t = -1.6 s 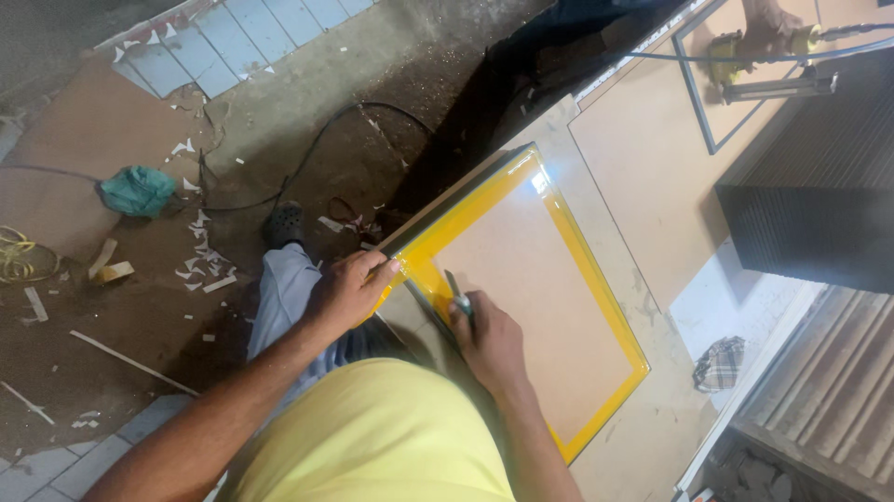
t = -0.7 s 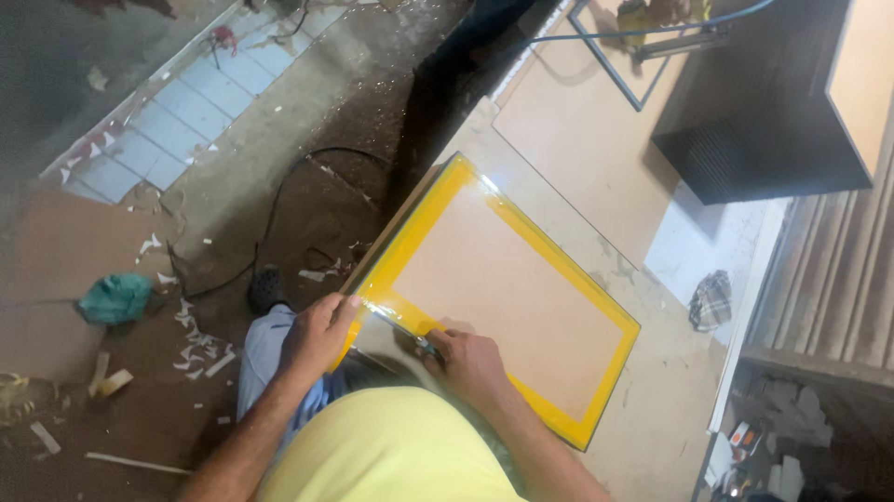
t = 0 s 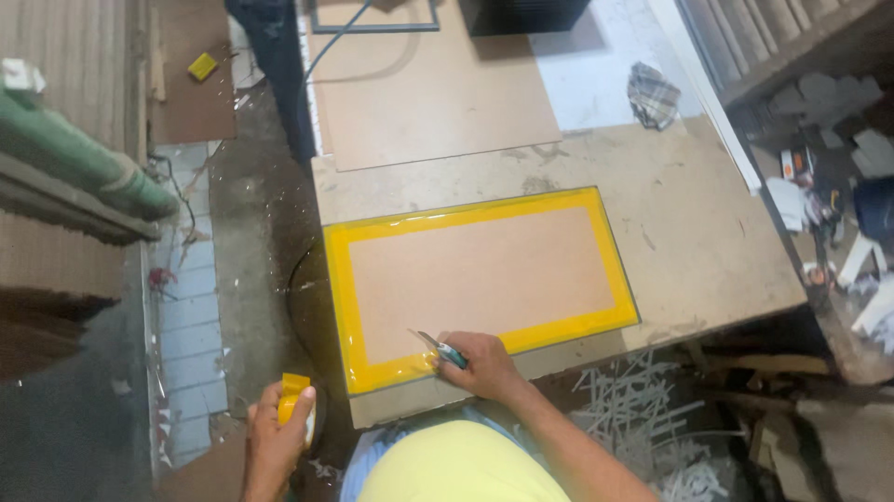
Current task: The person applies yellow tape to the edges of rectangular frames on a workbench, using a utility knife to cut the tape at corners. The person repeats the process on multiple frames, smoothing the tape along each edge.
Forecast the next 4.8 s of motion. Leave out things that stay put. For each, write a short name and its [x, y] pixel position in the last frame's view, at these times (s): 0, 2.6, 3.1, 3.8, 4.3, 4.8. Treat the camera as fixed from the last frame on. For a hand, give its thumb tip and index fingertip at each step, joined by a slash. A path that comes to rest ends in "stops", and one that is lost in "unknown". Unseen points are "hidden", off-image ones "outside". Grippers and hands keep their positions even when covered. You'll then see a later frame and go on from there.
yellow tape roll: [296, 411] hidden [328, 369] [316, 381] [302, 376] [331, 409]
teal and red utility knife: [447, 351] [650, 256] stops
black rectangular frame with brown backing: hidden outside [607, 181] [483, 267] [484, 264] [498, 274]
right hand: [437, 364]/[444, 356] [679, 86]/[658, 82] [727, 274]/[691, 251] [610, 301]/[630, 274] [615, 332]/[626, 315] [626, 335]/[631, 314]

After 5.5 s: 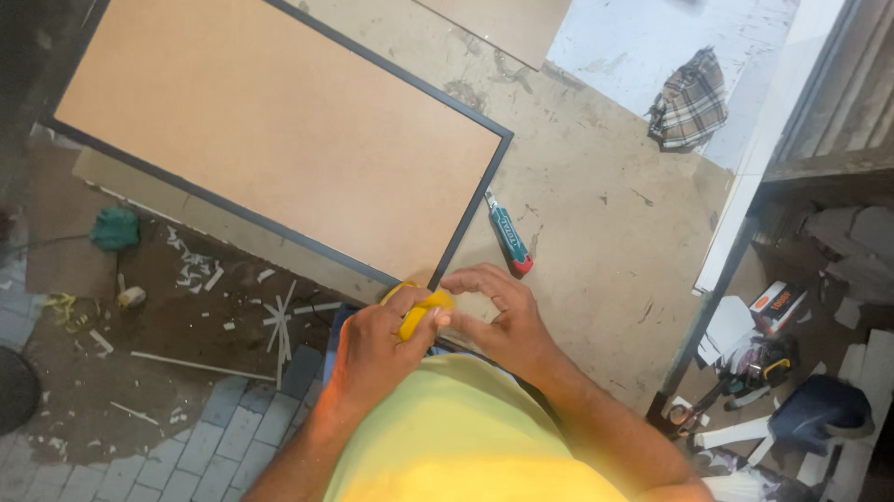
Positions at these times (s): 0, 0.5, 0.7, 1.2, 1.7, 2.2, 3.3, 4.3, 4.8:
yellow tape roll: [415, 311] [378, 338] [377, 336] [396, 338] [399, 337] [401, 335] [403, 330] [415, 326] [378, 286]
teal and red utility knife: [508, 234] [508, 234] [508, 234] [508, 234] [508, 234] [508, 234] [516, 246] [468, 302] [459, 275]
left hand: [432, 311]/[424, 296] [402, 331]/[391, 318] [401, 330]/[392, 315] [413, 319]/[416, 325] [411, 317]/[415, 321] [414, 313]/[416, 322] [415, 308]/[416, 318] [418, 295]/[418, 310] [412, 297]/[412, 298]
right hand: [445, 317]/[452, 288] [541, 174]/[549, 174] [529, 158]/[537, 155] [513, 150]/[519, 145] [509, 151]/[518, 147] [515, 152]/[533, 131] [513, 270]/[529, 244] [462, 316]/[484, 307] [442, 287]/[465, 272]

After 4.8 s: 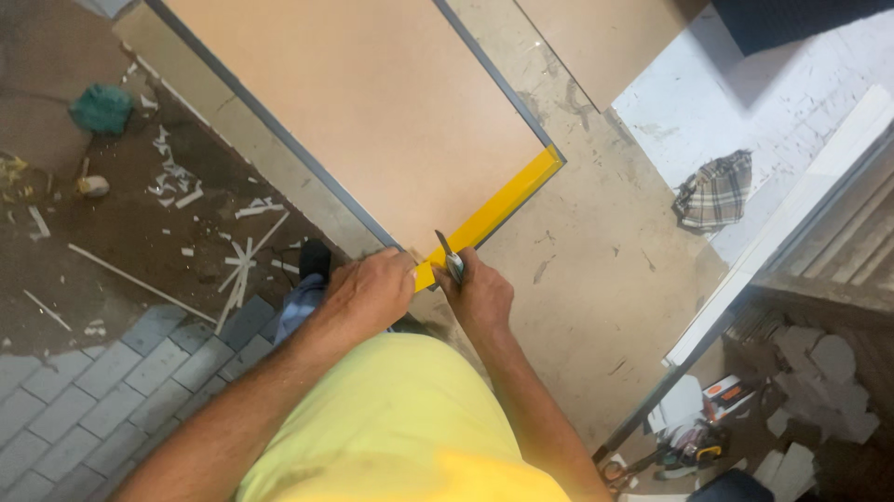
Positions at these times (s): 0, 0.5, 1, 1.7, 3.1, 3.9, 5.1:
yellow tape roll: [375, 254] [350, 186] [316, 112] outside outside outside outside
teal and red utility knife: [453, 262] [458, 208] [456, 25] stops
left hand: [406, 274]/[403, 273] [364, 189]/[359, 185] [324, 118]/[324, 111] outside outside outside outside
right hand: [432, 270]/[457, 261] [449, 228]/[466, 199] [335, 137]/[357, 134] [457, 252]/[458, 258] [379, 204]/[443, 202] [435, 247]/[484, 229] [450, 243]/[501, 227]

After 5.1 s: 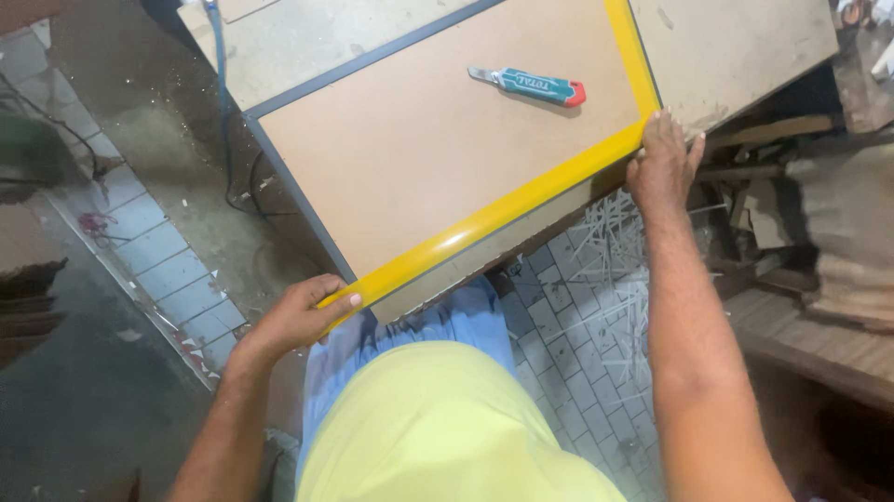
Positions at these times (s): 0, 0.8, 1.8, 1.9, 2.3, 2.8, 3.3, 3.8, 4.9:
yellow tape roll: [330, 308] [336, 311] [368, 296] [366, 295] [366, 302] [388, 269] [416, 226] [511, 149] [296, 178]
teal and red utility knife: [531, 86] [531, 86] [411, 293] [421, 302] [418, 250] [404, 242] [472, 185] hidden [498, 160]
left hand: [358, 300]/[349, 306] [352, 297]/[349, 297] [378, 271]/[374, 286] [378, 272]/[375, 288] [384, 274]/[381, 287] [398, 276]/[388, 279] [434, 216]/[424, 211] [529, 141]/[517, 124] [325, 132]/[307, 142]
right hand: [637, 165]/[656, 113] [392, 313]/[374, 271] [413, 309]/[428, 301] [429, 319]/[447, 319] [401, 273]/[431, 251] [394, 267]/[417, 243] [473, 207]/[492, 174] [525, 128]/[528, 132] outside/[586, 4]

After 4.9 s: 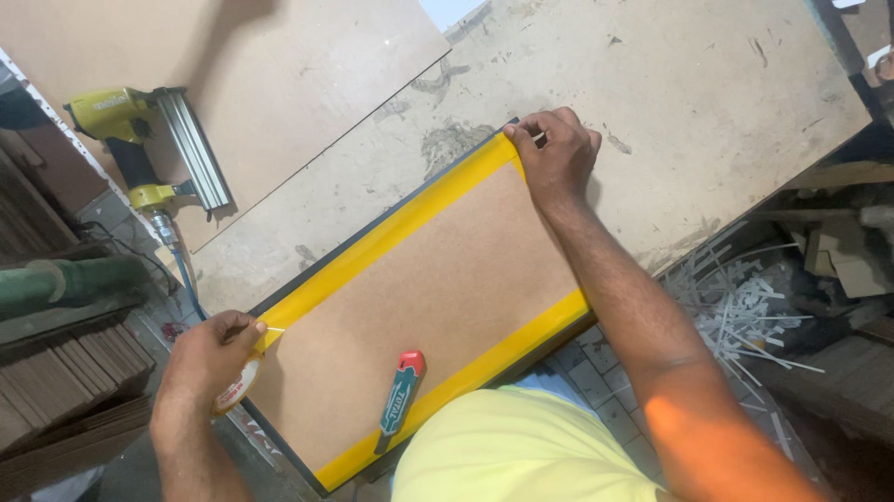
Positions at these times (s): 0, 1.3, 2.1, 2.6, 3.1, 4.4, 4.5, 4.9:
yellow tape roll: [235, 379] [238, 354] [208, 351] [218, 348] [253, 344] [228, 337] [230, 337] [236, 334]
teal and red utility knife: [400, 400] [400, 400] [400, 400] [400, 400] [400, 400] [222, 366] [214, 367] [227, 363]
left hand: [259, 327]/[251, 327] [269, 299]/[269, 300] [225, 337]/[235, 338] [232, 328]/[245, 338] [257, 315]/[267, 310] [230, 320]/[246, 318] stops
right hand: [511, 131]/[520, 134] [476, 161]/[534, 103] [486, 141]/[547, 79] [491, 137]/[552, 69] [398, 221]/[460, 159] [257, 365]/[276, 354] [249, 363]/[269, 354] [258, 362]/[278, 352]

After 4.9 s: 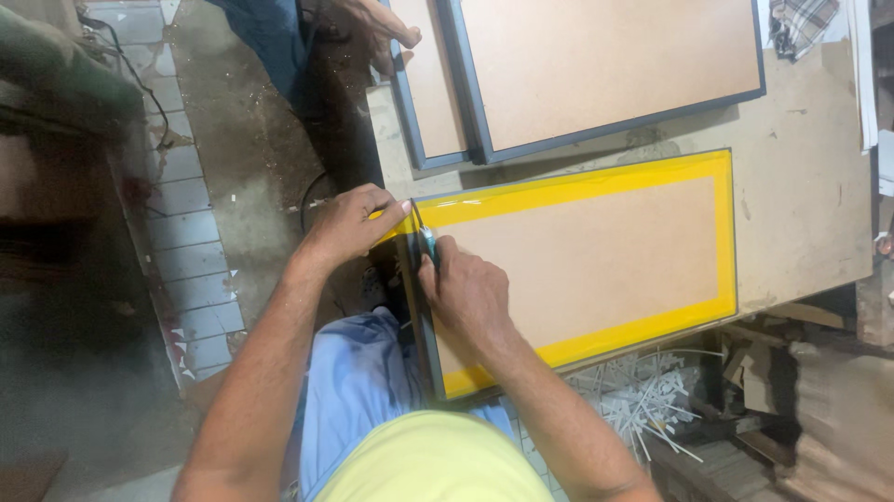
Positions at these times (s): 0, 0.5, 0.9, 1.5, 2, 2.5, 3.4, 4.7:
yellow tape roll: [380, 226] [383, 225] [387, 227] [408, 226] [394, 386] [469, 409] [442, 451] [426, 424]
teal and red utility knife: [427, 243] [428, 245] [432, 262] [455, 197] [451, 294] [543, 410] stops
left hand: [405, 207]/[392, 216] [408, 205]/[394, 215] [411, 207]/[405, 202] [406, 216]/[398, 216] [401, 376]/[392, 367] [474, 400]/[463, 390] [447, 436]/[437, 430] [422, 411]/[424, 410]
right hand: [424, 259]/[443, 259] [424, 258]/[444, 256] [434, 275]/[447, 264] [424, 210]/[460, 203] [445, 291]/[476, 260] [506, 362]/[499, 341] [400, 235]/[413, 230] [392, 217]/[405, 203]

